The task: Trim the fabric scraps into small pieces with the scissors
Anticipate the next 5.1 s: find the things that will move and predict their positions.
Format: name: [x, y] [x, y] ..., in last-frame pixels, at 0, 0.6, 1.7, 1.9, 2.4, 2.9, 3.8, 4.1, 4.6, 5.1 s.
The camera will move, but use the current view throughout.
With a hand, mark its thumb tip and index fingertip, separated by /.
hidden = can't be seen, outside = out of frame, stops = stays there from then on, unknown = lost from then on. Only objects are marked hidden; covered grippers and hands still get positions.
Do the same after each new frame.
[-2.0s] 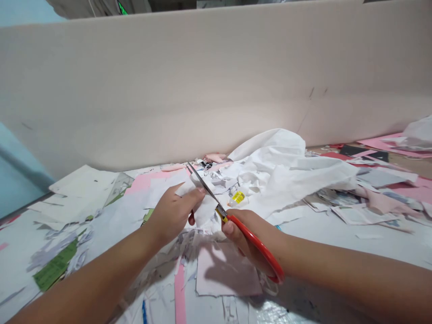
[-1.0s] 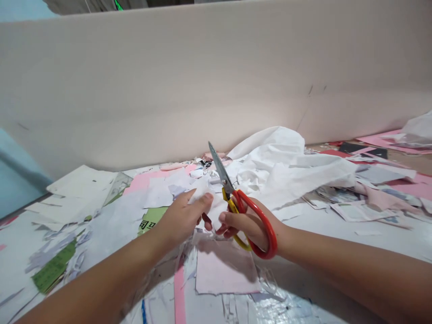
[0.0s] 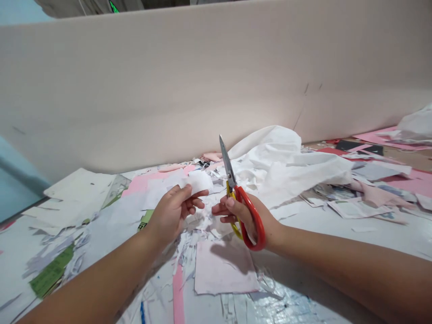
red and yellow scissors: [235, 190] [242, 172] [226, 201] [223, 210] [222, 217] stops
small white fabric scrap: [198, 183] [216, 205] [185, 178] [179, 172] [183, 172] [184, 174] [182, 178] [181, 178] stops
left hand: [193, 184]/[191, 194] [209, 207]/[207, 212] [184, 172]/[179, 173] [180, 170]/[176, 174] [184, 174]/[182, 178] [189, 177]/[185, 180] [189, 178]/[191, 189] [191, 177]/[192, 194] [191, 179]/[196, 199] [187, 179]/[192, 199]
right hand: [224, 198]/[221, 205] [228, 198]/[234, 188] [214, 214]/[234, 226] [217, 215]/[228, 232] [212, 228]/[230, 238] [209, 224]/[229, 240] [209, 228]/[229, 240] [209, 229]/[229, 240] [211, 233]/[230, 241] [218, 239]/[220, 236]

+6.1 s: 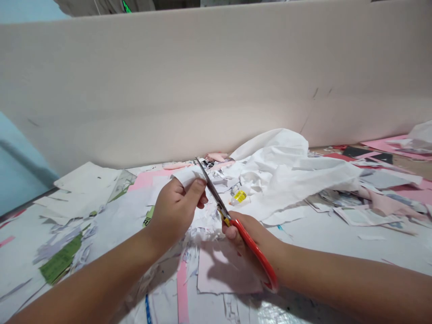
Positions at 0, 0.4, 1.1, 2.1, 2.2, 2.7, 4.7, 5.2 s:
red and yellow scissors: [229, 219] [229, 220] hidden [228, 221] [228, 222] [241, 204] [229, 235] [228, 237]
small white fabric scrap: [190, 176] [191, 176] [191, 176] [192, 178] [193, 179] [228, 224] [201, 198] [201, 199]
left hand: [203, 179]/[204, 193] [203, 179]/[203, 202] [197, 178]/[200, 201] [200, 179]/[204, 206] [199, 179]/[204, 207] [233, 234]/[217, 254] [196, 193]/[195, 208] [197, 196]/[192, 212]

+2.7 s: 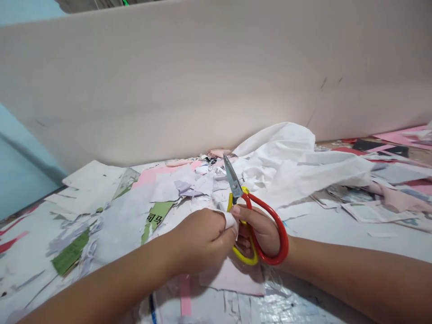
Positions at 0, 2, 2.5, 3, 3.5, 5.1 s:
red and yellow scissors: [243, 200] [230, 231] [229, 233] [229, 235] [228, 237] [244, 204]
small white fabric scrap: [229, 221] [201, 194] [201, 195] [200, 196] [199, 195] [214, 215]
left hand: [234, 230]/[218, 250] [196, 189]/[195, 204] [196, 192]/[193, 208] [196, 192]/[192, 208] [196, 191]/[193, 208] [218, 216]/[205, 219]
right hand: [232, 207]/[240, 229] [233, 243]/[228, 262] [225, 245]/[229, 265] [224, 246]/[232, 274] [227, 256]/[235, 283] [227, 213]/[231, 221]

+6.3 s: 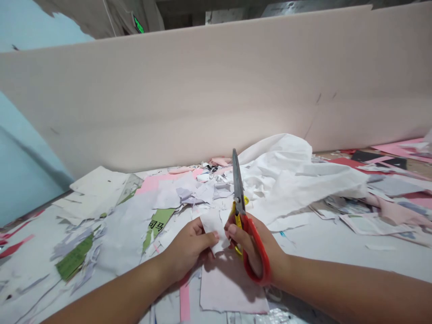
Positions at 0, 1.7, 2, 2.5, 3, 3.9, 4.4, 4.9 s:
red and yellow scissors: [241, 214] [233, 227] [233, 228] [232, 232] stops
small white fabric scrap: [215, 229] [193, 180] [200, 174] [195, 169] [196, 170] [196, 169] [193, 171] [197, 174]
left hand: [222, 233]/[221, 231] [198, 185]/[197, 192] [206, 181]/[202, 184] [202, 178]/[199, 178] [203, 180]/[199, 181] [204, 178]/[198, 175] [202, 178]/[195, 176] [200, 180]/[197, 180]
right hand: [228, 226]/[233, 235] [232, 231]/[225, 251] [232, 233]/[226, 253] [230, 238]/[229, 261] [227, 241]/[229, 264] [224, 241]/[231, 265] [225, 243]/[232, 264] unknown

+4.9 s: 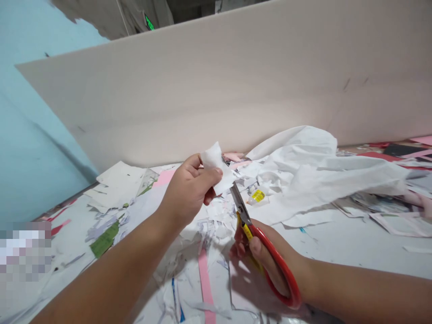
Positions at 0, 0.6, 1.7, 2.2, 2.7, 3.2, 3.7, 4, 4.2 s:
red and yellow scissors: [249, 223] [250, 222] [248, 223] [248, 221] [267, 193] [263, 193] [255, 199] [262, 194] [270, 191]
small white fabric scrap: [217, 165] [224, 174] [222, 175] [223, 175] [242, 218] [234, 215] [233, 234] [237, 214] [231, 195]
left hand: [220, 170]/[216, 171] [229, 182]/[226, 179] [226, 179]/[220, 191] [226, 179]/[219, 192] [244, 221]/[245, 229] [240, 219]/[228, 223] [242, 237]/[235, 241] [243, 212]/[233, 216] [232, 195]/[225, 201]

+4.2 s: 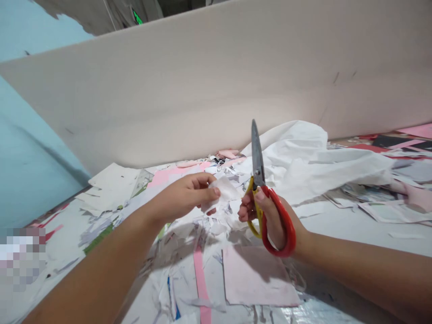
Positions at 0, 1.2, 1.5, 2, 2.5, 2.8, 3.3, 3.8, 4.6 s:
red and yellow scissors: [261, 186] [241, 216] stops
small white fabric scrap: [223, 192] [210, 176] [206, 172] [212, 174] stops
right hand: [251, 189]/[246, 204] [238, 224]/[245, 238] [238, 223]/[247, 240] [239, 223]/[248, 241] [241, 222]/[247, 241] [241, 222]/[246, 240] [239, 224]/[248, 242] [242, 227]/[252, 246] [241, 226]/[250, 245]

